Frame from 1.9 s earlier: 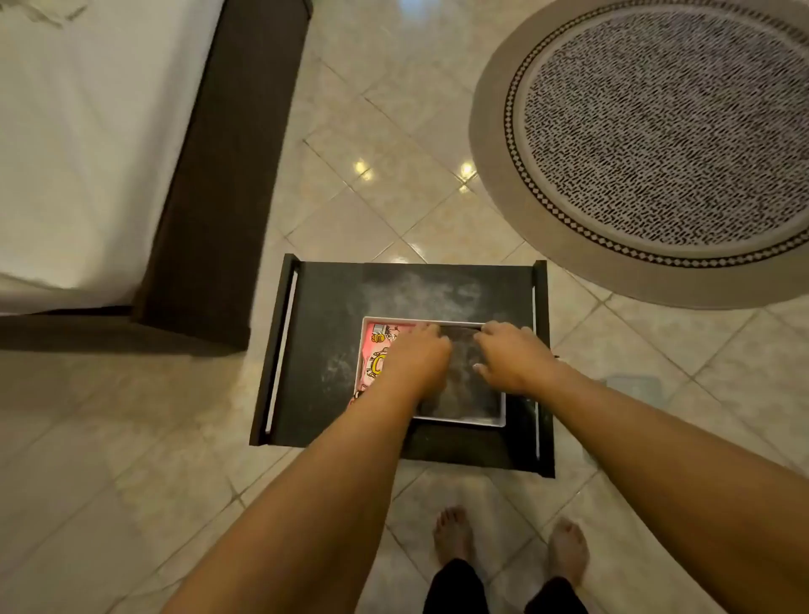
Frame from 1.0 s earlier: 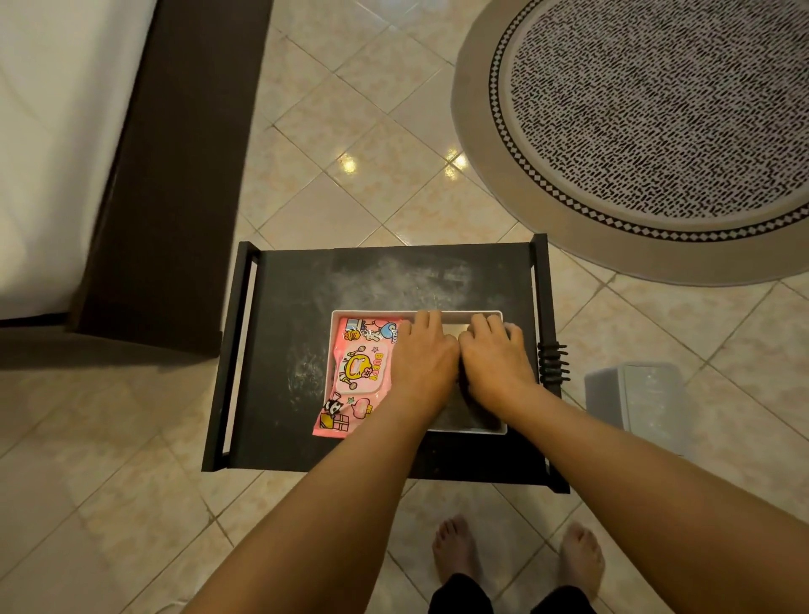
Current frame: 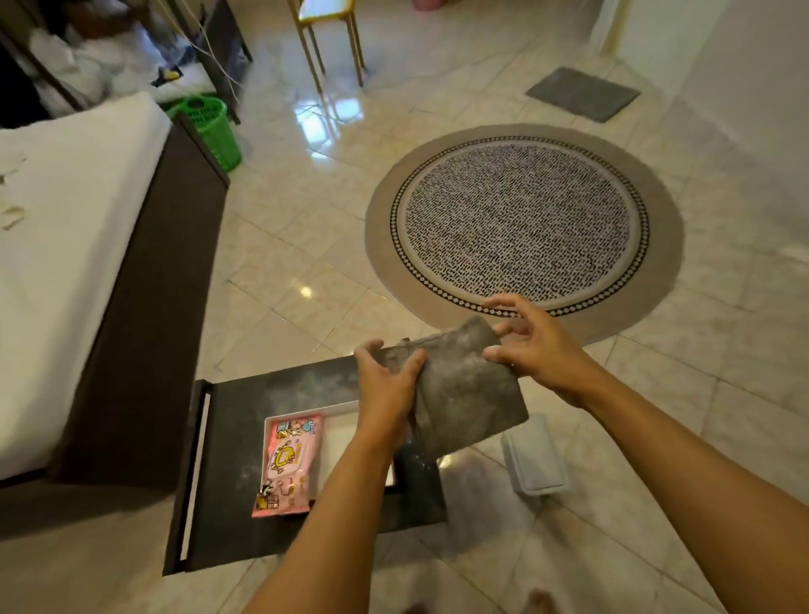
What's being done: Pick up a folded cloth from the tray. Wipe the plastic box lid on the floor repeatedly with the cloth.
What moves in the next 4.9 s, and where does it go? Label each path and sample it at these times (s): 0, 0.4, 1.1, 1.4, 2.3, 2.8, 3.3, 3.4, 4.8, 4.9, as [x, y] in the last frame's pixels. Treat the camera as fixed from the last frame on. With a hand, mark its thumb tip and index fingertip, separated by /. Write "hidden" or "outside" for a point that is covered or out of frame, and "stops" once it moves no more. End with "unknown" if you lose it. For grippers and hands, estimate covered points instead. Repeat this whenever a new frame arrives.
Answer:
folded gray cloth: [458, 386] [548, 428] [528, 455] [532, 460] [518, 461] [519, 460] [508, 448] [510, 456] [512, 461] [506, 454]
light gray lidded plastic box: [533, 456] [533, 456] [533, 456] [535, 463] [526, 462] [522, 460] [522, 458] [522, 457] [514, 452] [515, 452]
left hand: [426, 349]/[392, 337] [538, 432]/[516, 393] [520, 455]/[509, 423] [535, 460]/[525, 428] [539, 463]/[533, 436] [544, 458]/[537, 431] [531, 444]/[520, 418] [531, 457]/[520, 429] [539, 464]/[526, 432] [528, 455]/[515, 424]
right hand: [484, 354]/[477, 314] [573, 435]/[557, 388] [549, 435]/[544, 409] [550, 433]/[545, 413] [542, 447]/[535, 418] [540, 450]/[533, 418] [538, 445]/[532, 416] [537, 445]/[532, 415] stops

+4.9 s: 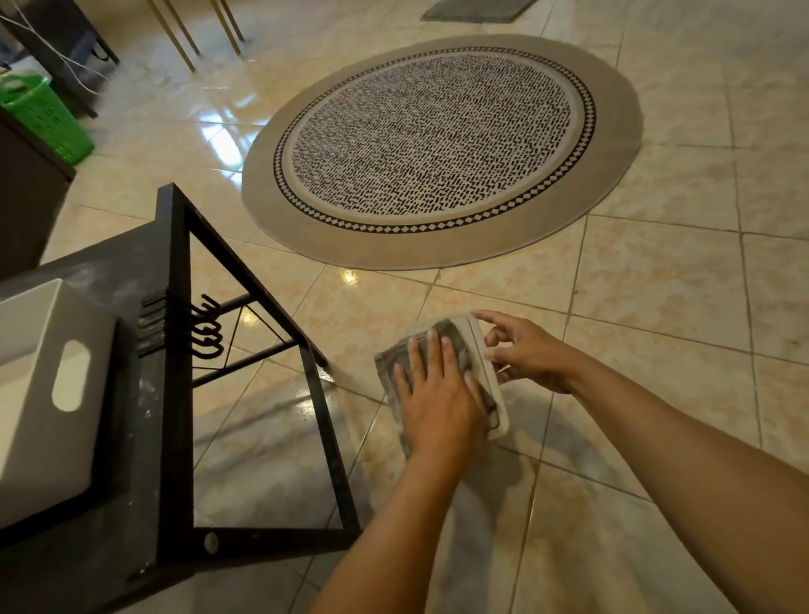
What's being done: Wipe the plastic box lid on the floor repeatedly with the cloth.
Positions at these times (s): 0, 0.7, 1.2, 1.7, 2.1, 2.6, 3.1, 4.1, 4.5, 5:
folded gray cloth: [434, 386] [443, 401] [443, 403] [441, 389] [427, 380] [433, 383] [437, 372] [438, 366] [426, 369] [432, 385]
left hand: [471, 373]/[443, 332] [484, 391]/[458, 347] [483, 401]/[460, 353] [480, 376]/[460, 332] [458, 371]/[439, 328] [474, 374]/[457, 332] [474, 357]/[458, 315] [475, 344]/[453, 305] [452, 350]/[431, 309] [466, 371]/[442, 327]

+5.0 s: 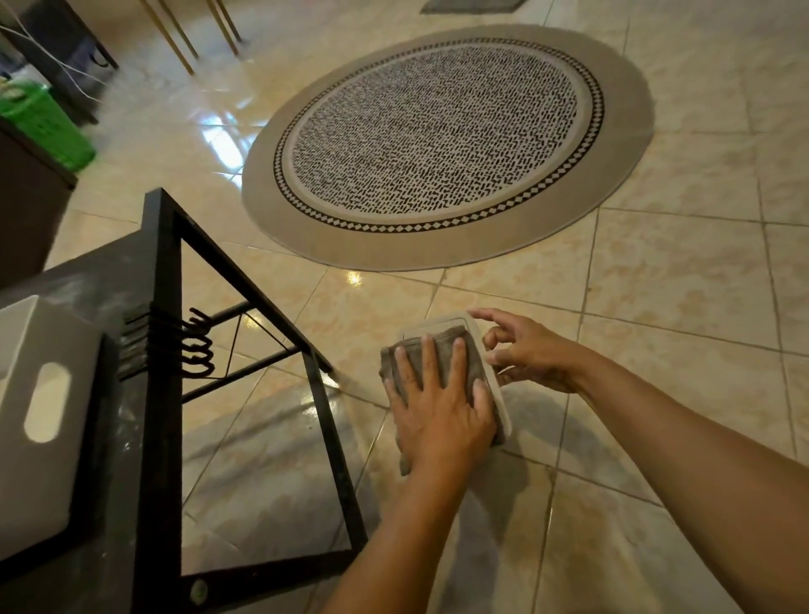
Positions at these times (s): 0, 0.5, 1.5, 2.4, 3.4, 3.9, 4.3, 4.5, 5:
folded gray cloth: [441, 395] [440, 387] [435, 405] [406, 389] [416, 384] [411, 379] [421, 375] [431, 380] [420, 376]
light gray lidded plastic box: [456, 385] [454, 384] [452, 381] [463, 385] [444, 377] [436, 376] [434, 375] [428, 379] [425, 375]
left hand: [477, 379]/[451, 333] [482, 366]/[459, 323] [475, 382]/[450, 338] [454, 390]/[452, 342] [469, 369]/[444, 325] [460, 358]/[438, 320] [462, 365]/[447, 320] [484, 370]/[453, 322] [461, 354]/[443, 313]
right hand: [485, 360]/[466, 314] [485, 361]/[464, 314] [484, 364]/[475, 312] [494, 340]/[470, 319] [495, 354]/[476, 328] [489, 353]/[473, 325] [490, 351]/[473, 324] [485, 351]/[468, 324] [482, 353]/[465, 323]

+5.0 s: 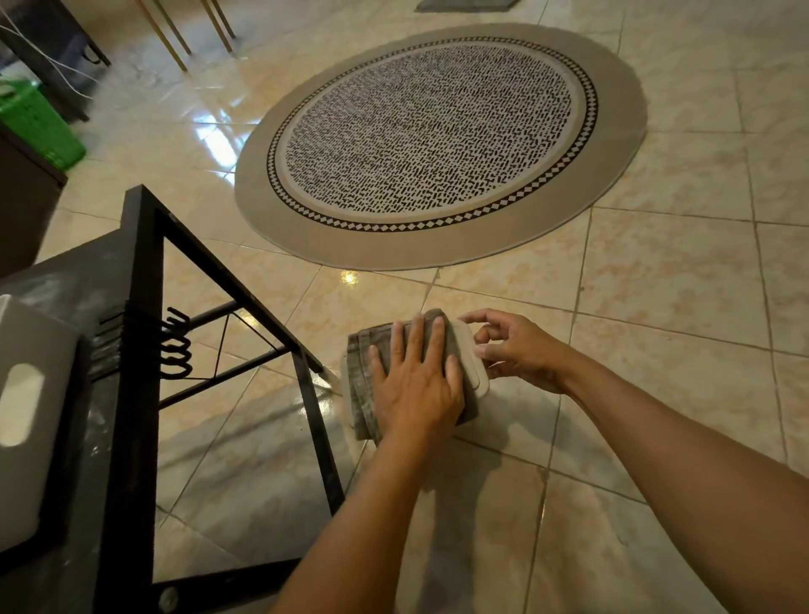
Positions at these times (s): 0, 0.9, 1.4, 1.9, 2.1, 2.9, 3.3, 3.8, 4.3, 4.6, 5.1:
folded gray cloth: [411, 376] [398, 389] [421, 386] [413, 375] [384, 393] [385, 397] [418, 386] [417, 372] [410, 382] [409, 373] [380, 388]
left hand: [452, 353]/[433, 312] [439, 367]/[418, 326] [475, 371]/[455, 327] [450, 352]/[430, 310] [428, 370]/[399, 328] [435, 378]/[409, 333] [471, 377]/[449, 329] [453, 345]/[433, 305] [446, 359]/[424, 319] [444, 342]/[420, 305] [415, 366]/[392, 327]

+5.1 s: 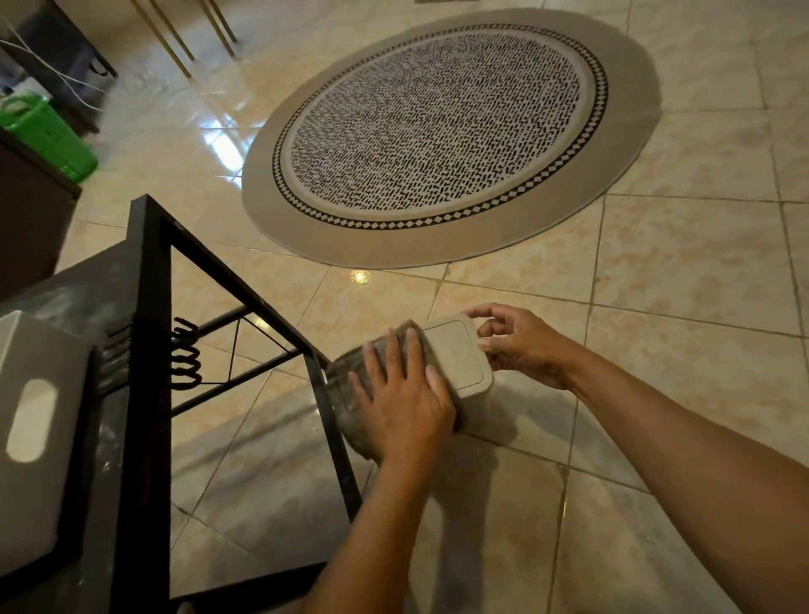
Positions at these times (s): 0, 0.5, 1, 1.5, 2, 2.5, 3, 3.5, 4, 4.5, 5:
folded gray cloth: [392, 390] [406, 383] [403, 365] [414, 386] [421, 388] [415, 367] [403, 366] [403, 376] [420, 392] [401, 378] [431, 372]
light gray lidded plastic box: [420, 375] [436, 372] [449, 371] [438, 355] [433, 360] [429, 360] [438, 370] [438, 379] [440, 377] [440, 381] [447, 374]
left hand: [426, 366]/[401, 327] [445, 360]/[417, 320] [443, 349]/[435, 305] [445, 375]/[431, 328] [467, 371]/[440, 325] [450, 348]/[431, 309] [434, 339]/[408, 303] [436, 351]/[410, 313] [470, 367]/[435, 323] [439, 347]/[404, 311] [472, 338]/[437, 297]
right hand: [477, 345]/[461, 319] [496, 363]/[493, 334] [475, 344]/[454, 322] [482, 369]/[459, 308] [483, 366]/[458, 307] [459, 341]/[430, 292] [464, 350]/[434, 295] [453, 339]/[433, 301] [455, 342]/[435, 303] [456, 343]/[438, 303] [472, 330]/[451, 293]

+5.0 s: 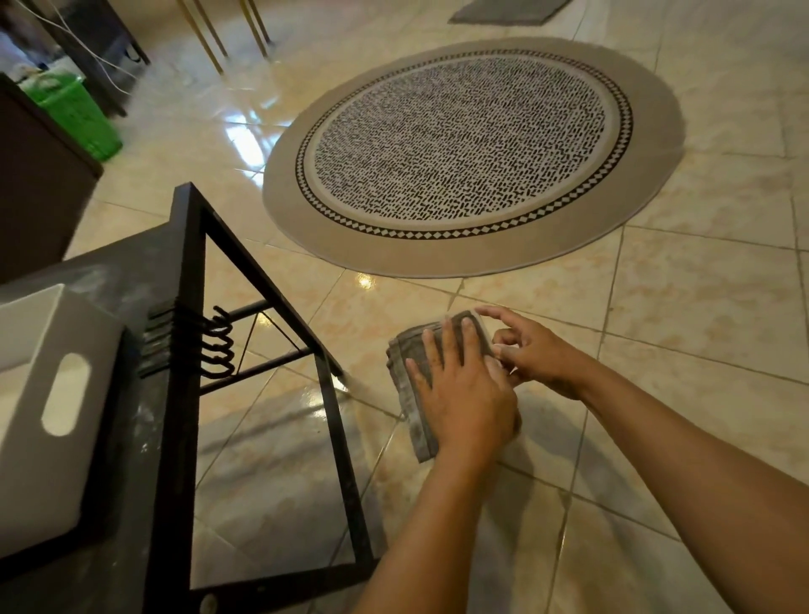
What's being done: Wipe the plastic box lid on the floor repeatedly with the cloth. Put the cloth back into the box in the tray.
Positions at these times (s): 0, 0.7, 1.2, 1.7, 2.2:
folded gray cloth: [449, 385] [461, 387] [438, 355] outside outside
left hand: [493, 354]/[461, 310] [442, 370]/[420, 379] [437, 338]/[421, 326] outside outside
right hand: [491, 347]/[472, 308] [489, 352]/[478, 311] [464, 332]/[476, 291] outside outside

